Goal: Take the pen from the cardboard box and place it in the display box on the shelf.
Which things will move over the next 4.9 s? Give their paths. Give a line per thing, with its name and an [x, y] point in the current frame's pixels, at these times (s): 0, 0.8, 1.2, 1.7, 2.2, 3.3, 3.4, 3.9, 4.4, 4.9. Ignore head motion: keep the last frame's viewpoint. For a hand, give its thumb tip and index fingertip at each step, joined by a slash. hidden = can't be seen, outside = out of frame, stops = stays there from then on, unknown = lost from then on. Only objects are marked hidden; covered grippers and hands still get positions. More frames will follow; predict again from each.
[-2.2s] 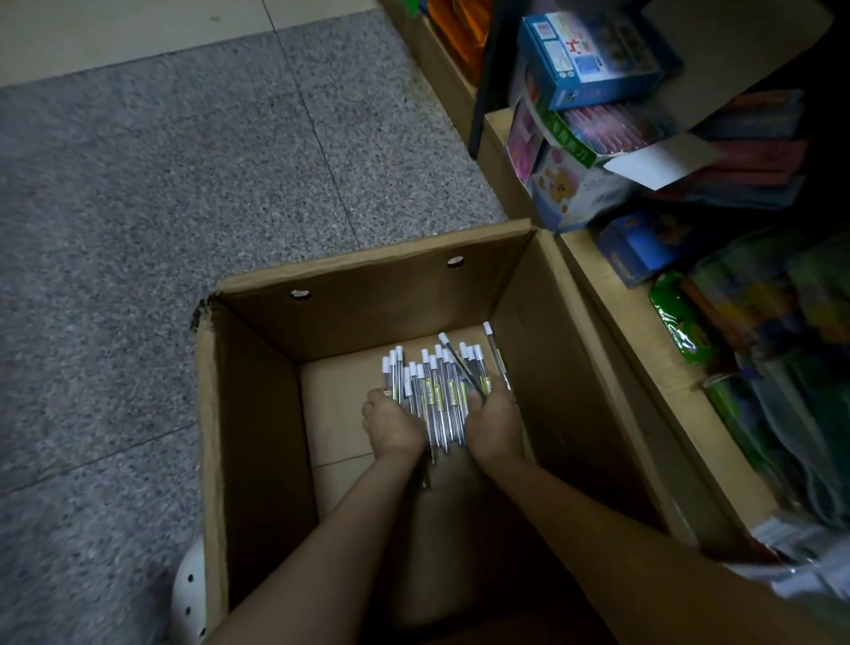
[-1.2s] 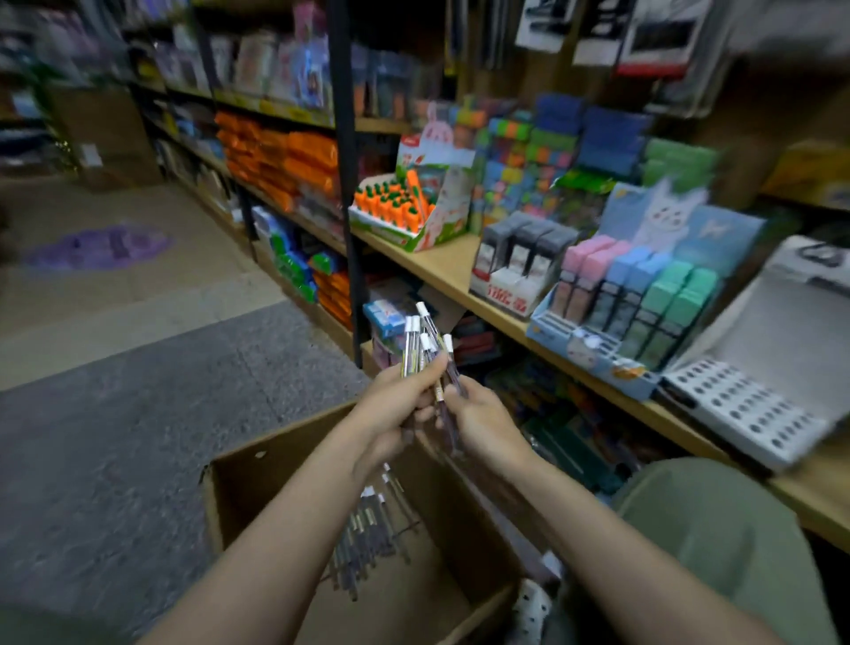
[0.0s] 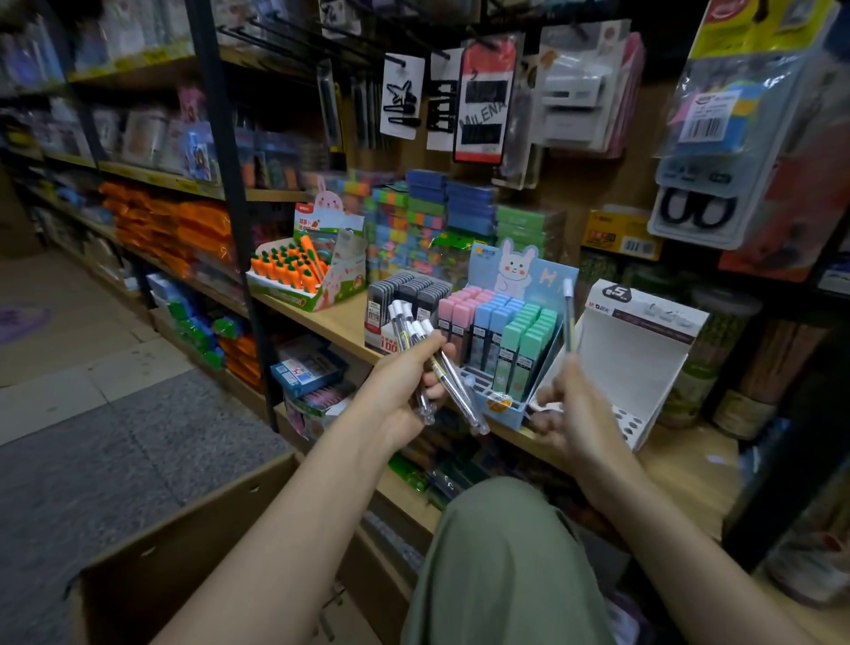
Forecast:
bunch of white-capped pens: [432, 366] [490, 370] [536, 384] [505, 401] [505, 390] [500, 391] [501, 393] [509, 390] [490, 380] [477, 378]
white-capped pen: [568, 332] [598, 324] [613, 321] [580, 339] [577, 343] [574, 352] [571, 351] [557, 342] stops
white-capped pen: hidden hidden hidden hidden hidden hidden hidden [531, 387] [577, 344] [573, 347]
left hand: [446, 336]/[454, 346] [501, 343]/[512, 358] [549, 357]/[557, 374] [514, 370]/[531, 388] [518, 366]/[527, 378] [513, 367]/[517, 372] [515, 367]/[518, 372] [533, 370]/[536, 379] [504, 356]/[525, 370] [496, 354]/[503, 365]
right hand: [562, 356]/[541, 385] [601, 356]/[582, 361] [622, 339]/[598, 339] [583, 339]/[575, 344] [572, 351]/[571, 356] [559, 378]/[570, 366] [555, 387]/[565, 363] [526, 350]/[521, 359] [581, 302]/[591, 305] [584, 316]/[592, 315]

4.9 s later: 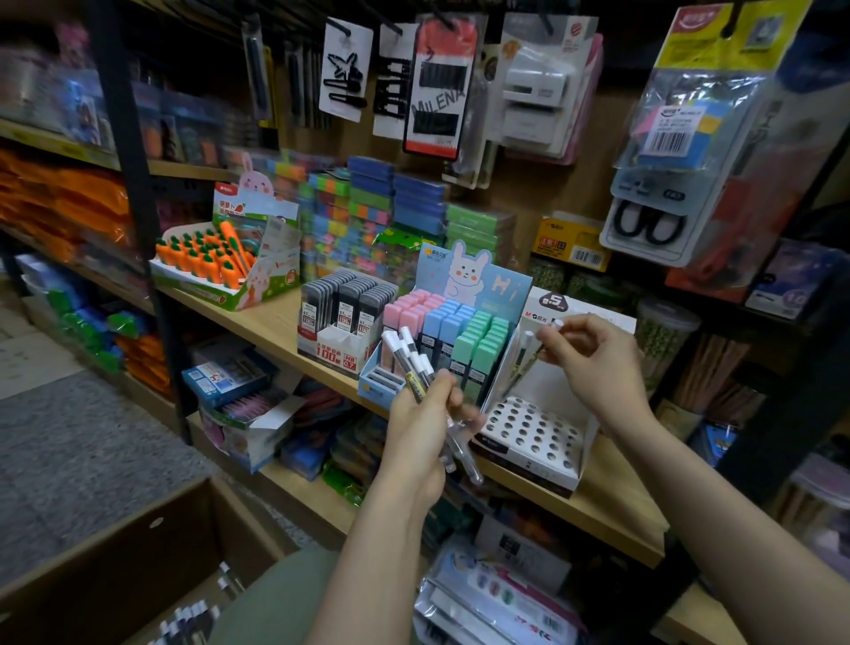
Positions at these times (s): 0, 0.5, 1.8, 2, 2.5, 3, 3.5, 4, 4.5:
bunch of white-capped pens: [429, 396] [461, 414] [447, 415] [446, 419] [444, 414] [438, 405] [461, 405] [486, 404] [443, 384]
white-capped pen: hidden hidden [545, 346] [540, 355] [523, 359] [516, 363] hidden hidden hidden
white-capped pen: hidden hidden hidden hidden hidden hidden hidden [513, 371] [533, 343]
left hand: [450, 370]/[457, 382] [469, 369]/[480, 386] [462, 370]/[465, 394] [450, 360]/[469, 386] [457, 379]/[464, 382] [451, 371]/[459, 365] [475, 376]/[489, 377] [501, 381]/[516, 390] [457, 375]/[467, 379]
right hand: [540, 329]/[549, 328] [524, 324]/[535, 321] [558, 321]/[551, 304] [553, 330]/[554, 312] [526, 333]/[534, 313] [518, 336]/[529, 326] [513, 345]/[524, 326] [522, 324]/[507, 322] [538, 320]/[544, 291]

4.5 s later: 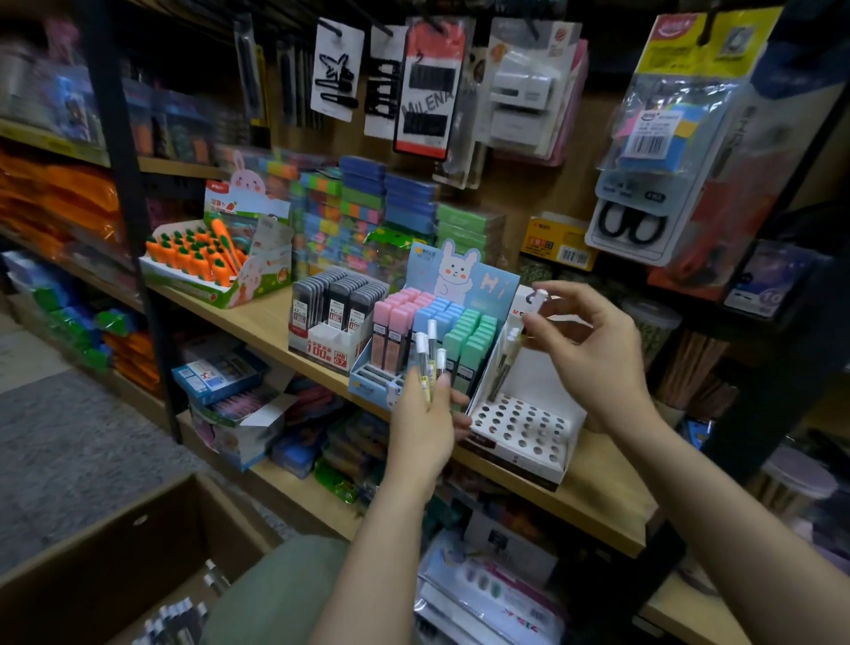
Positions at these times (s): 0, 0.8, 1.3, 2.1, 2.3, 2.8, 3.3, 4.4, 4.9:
bunch of white-capped pens: [432, 379] [432, 393] [446, 394] [467, 402] [470, 402] [442, 378] [452, 392] [460, 402] [451, 383]
white-capped pen: [519, 339] [503, 357] hidden hidden hidden hidden hidden hidden hidden
white-capped pen: hidden hidden [459, 388] [488, 393] [496, 389] [530, 359] [527, 357] hidden hidden
white-capped pen: hidden hidden hidden hidden hidden hidden [461, 366] [489, 359] [526, 351]
left hand: [445, 371]/[455, 374] [443, 386]/[456, 377] [461, 381]/[466, 375] [492, 380]/[511, 387] [496, 380]/[512, 384] [455, 373]/[469, 363] [470, 381]/[479, 373] [483, 381]/[504, 381] [474, 377]/[488, 364]
right hand: [524, 316]/[530, 288] [508, 341]/[511, 314] [498, 354]/[506, 328] [503, 351]/[496, 319] [504, 356]/[499, 327] [532, 339]/[542, 320] [531, 329]/[545, 318] [506, 336]/[506, 306] [525, 326]/[534, 305]

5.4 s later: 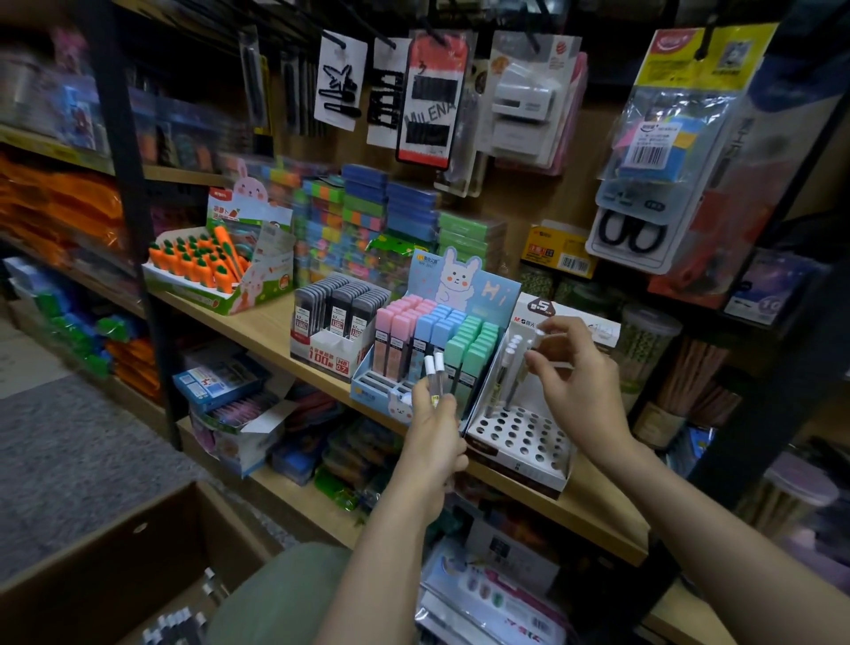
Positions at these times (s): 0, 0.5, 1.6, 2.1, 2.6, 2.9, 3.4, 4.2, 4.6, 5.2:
bunch of white-capped pens: [436, 386] [459, 389] hidden hidden hidden hidden hidden hidden hidden hidden
white-capped pen: hidden [466, 380] [537, 348] [522, 375] [515, 376] [516, 376] hidden hidden hidden hidden
white-capped pen: hidden [452, 392] [447, 387] [450, 395] [454, 392] [465, 383] [521, 369] [517, 382] [516, 380] hidden
left hand: [446, 390]/[448, 371] [470, 395]/[468, 372] [458, 381]/[462, 365] [457, 406]/[453, 386] [461, 408]/[467, 391] [466, 403]/[471, 392] [493, 416]/[476, 393] [496, 429]/[458, 417] [495, 426]/[458, 415] [263, 490]/[265, 488]
right hand: [528, 352]/[537, 328] [522, 353]/[531, 341] [538, 324]/[556, 301] [526, 355]/[539, 334] [517, 364]/[526, 343] [521, 355]/[527, 325] [529, 343]/[534, 321] [524, 353]/[528, 341] [516, 367]/[517, 351] [276, 433]/[276, 435]

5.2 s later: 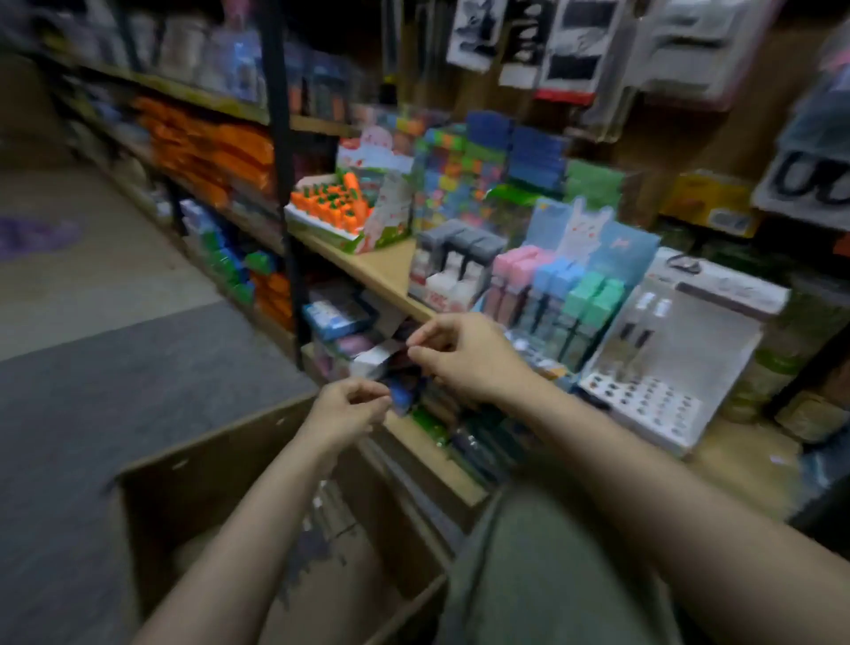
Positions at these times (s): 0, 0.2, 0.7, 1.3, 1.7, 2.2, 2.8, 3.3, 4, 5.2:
second bunch of white-capped pens: hidden hidden [290, 524] [295, 522] [299, 520] [290, 515] [357, 417] [601, 333] [583, 370] [618, 386]
white-capped pen: hidden hidden hidden hidden hidden hidden [384, 423] [755, 336] [687, 333] hidden
left hand: [389, 400]/[391, 398] [276, 487]/[281, 490] [274, 567]/[257, 563] [286, 536]/[263, 533] [280, 539]/[274, 533] [269, 517]/[272, 524] [379, 399]/[387, 408] [624, 290]/[643, 302] [596, 342]/[609, 348] [661, 352]/[661, 360]
right hand: [409, 350]/[411, 350] [328, 453]/[325, 451] [314, 541]/[332, 491] [315, 515]/[332, 496] [318, 513]/[330, 508] [310, 506]/[310, 509] [373, 426]/[365, 422] [730, 329]/[823, 245] [687, 314]/[704, 284] [662, 310]/[662, 285]

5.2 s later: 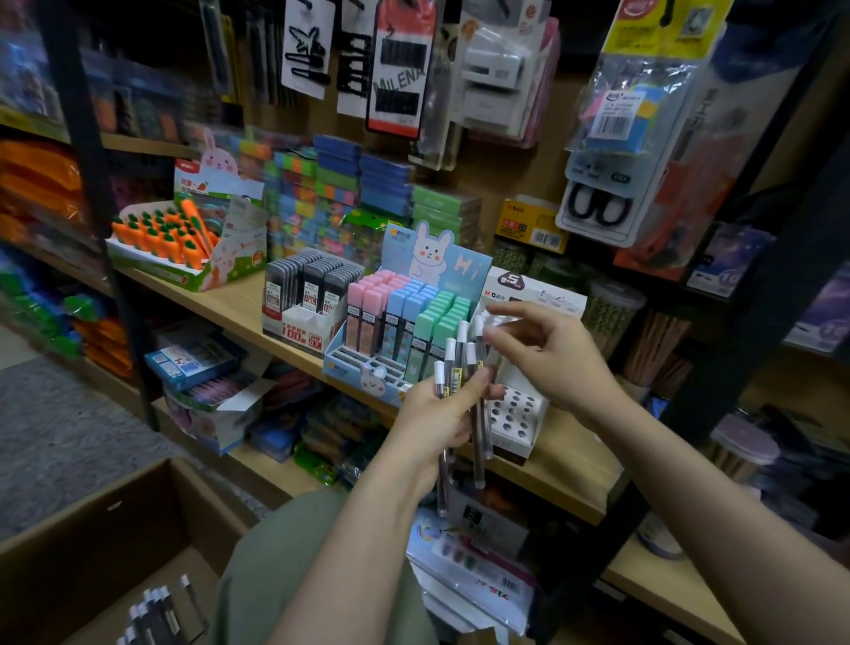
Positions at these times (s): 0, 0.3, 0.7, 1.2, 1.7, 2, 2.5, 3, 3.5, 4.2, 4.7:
second bunch of white-capped pens: [457, 406] [433, 394] [434, 404] [428, 407] [422, 408] [422, 406] [431, 419] [438, 403] [440, 407] [441, 409] [425, 411]
white-capped pen: [482, 366] [509, 343] [511, 346] [510, 347] [500, 356] [501, 353] hidden hidden hidden hidden hidden
white-capped pen: hidden hidden hidden [450, 389] [460, 387] [463, 385] [522, 350] [509, 348] [501, 355] hidden hidden
white-capped pen: hidden hidden hidden hidden hidden hidden hidden hidden [451, 357] [476, 354] [510, 351]
left hand: [487, 368]/[492, 374] [453, 359]/[466, 363] [448, 386]/[455, 369] [452, 372]/[456, 371] [464, 387]/[464, 376] [474, 388]/[467, 378] [443, 397]/[448, 387] [457, 384]/[464, 358] [454, 383]/[468, 376] [456, 383]/[475, 371] [442, 402]/[433, 367]
right hand: [483, 330]/[482, 307] [512, 311]/[517, 289] [524, 323]/[528, 305] [523, 326]/[526, 309] [505, 336]/[506, 326] [502, 325]/[507, 298] [531, 326]/[539, 301] [515, 332]/[520, 307] [500, 341]/[505, 318] [475, 326]/[472, 300] [518, 327]/[525, 307]

